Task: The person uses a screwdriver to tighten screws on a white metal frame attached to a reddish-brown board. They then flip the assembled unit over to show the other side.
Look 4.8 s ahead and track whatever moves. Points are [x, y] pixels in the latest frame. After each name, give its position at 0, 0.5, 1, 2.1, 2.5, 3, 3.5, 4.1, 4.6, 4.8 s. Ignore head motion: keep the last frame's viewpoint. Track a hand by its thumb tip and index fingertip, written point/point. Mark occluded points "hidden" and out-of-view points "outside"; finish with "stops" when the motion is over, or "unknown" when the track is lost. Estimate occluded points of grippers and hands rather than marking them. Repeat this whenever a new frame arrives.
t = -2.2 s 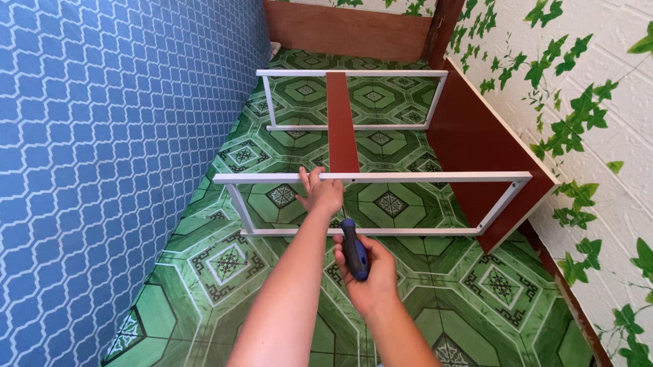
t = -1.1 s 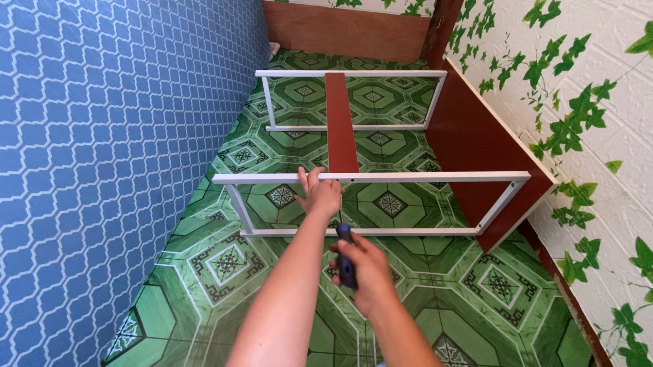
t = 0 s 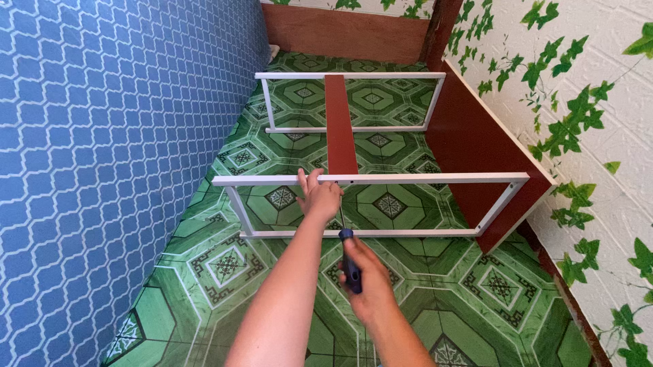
right hand: [350, 244]/[347, 237] [354, 246]/[345, 251] [344, 249]/[351, 238] [352, 247]/[355, 234] [348, 251]/[343, 243] [343, 265]/[359, 237] [358, 251]/[344, 249] [340, 267]/[354, 243] [338, 263]/[344, 248] [350, 255]/[338, 251]

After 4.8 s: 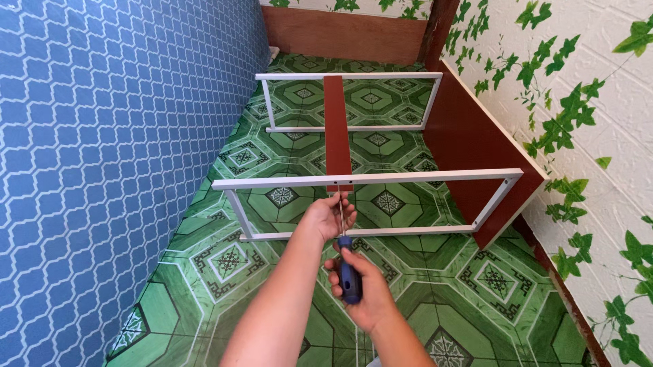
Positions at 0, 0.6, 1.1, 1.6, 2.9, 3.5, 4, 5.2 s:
blue and black handled screwdriver: [346, 249] [323, 271] [282, 286] [284, 285] [422, 186] [465, 169] [453, 163] [382, 167]
small dark screw: [339, 190] [308, 223] [259, 254] hidden [247, 254] stops
left hand: [336, 194]/[345, 194] [305, 219]/[310, 218] [255, 248]/[257, 249] [253, 262]/[249, 263] [342, 224]/[337, 178] [342, 217]/[331, 175] [328, 206]/[319, 163] [434, 272]/[410, 204]
right hand: [348, 252]/[336, 248] [316, 283]/[324, 270] [280, 304]/[289, 277] [280, 301]/[289, 278] [420, 209]/[434, 191] [462, 189]/[475, 185] [449, 183]/[466, 175] [377, 189]/[398, 178]

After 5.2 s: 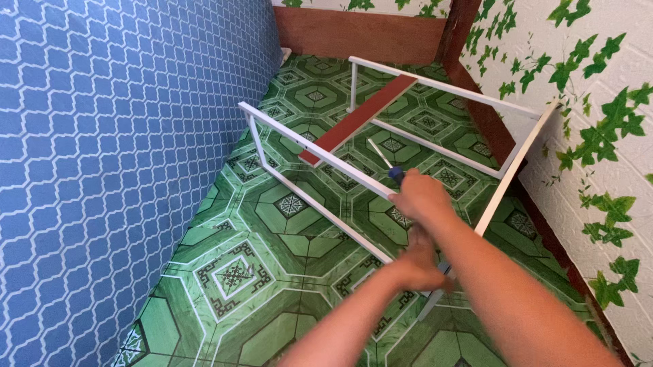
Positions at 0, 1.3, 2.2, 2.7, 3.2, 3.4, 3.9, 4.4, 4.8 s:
blue and black handled screwdriver: [396, 174] [483, 165] [402, 160] [471, 163] [459, 157] [457, 154] [447, 166] [410, 172] [374, 173]
white metal frame table with reddish-brown boards: [403, 163] [406, 166] [386, 168] [380, 163] [383, 163] [382, 163] [393, 170] [386, 172] [378, 177]
left hand: [455, 292]/[427, 215] [453, 254]/[462, 222] [327, 230]/[341, 202] [289, 207]/[307, 181] [342, 221]/[359, 169] [330, 219]/[357, 172] [314, 208]/[346, 167] [353, 233]/[317, 176] [414, 241]/[357, 178]
right hand: [391, 199]/[413, 186] [477, 187]/[495, 177] [397, 180]/[411, 171] [462, 181]/[479, 173] [453, 175]/[469, 166] [449, 171]/[469, 163] [440, 185]/[464, 176] [404, 190]/[426, 183] [365, 185]/[390, 184]

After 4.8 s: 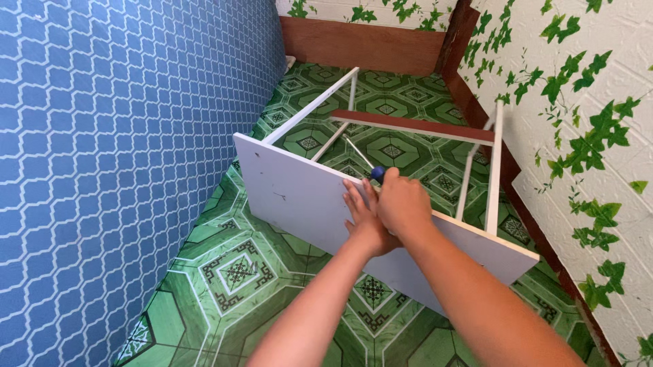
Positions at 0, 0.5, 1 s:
blue and black handled screwdriver: [379, 174] [478, 182] [479, 195]
left hand: [416, 242]/[361, 179] [431, 227]/[368, 178] [452, 211]/[373, 190]
right hand: [369, 186]/[393, 186] [470, 201]/[487, 194] [474, 219]/[486, 209]

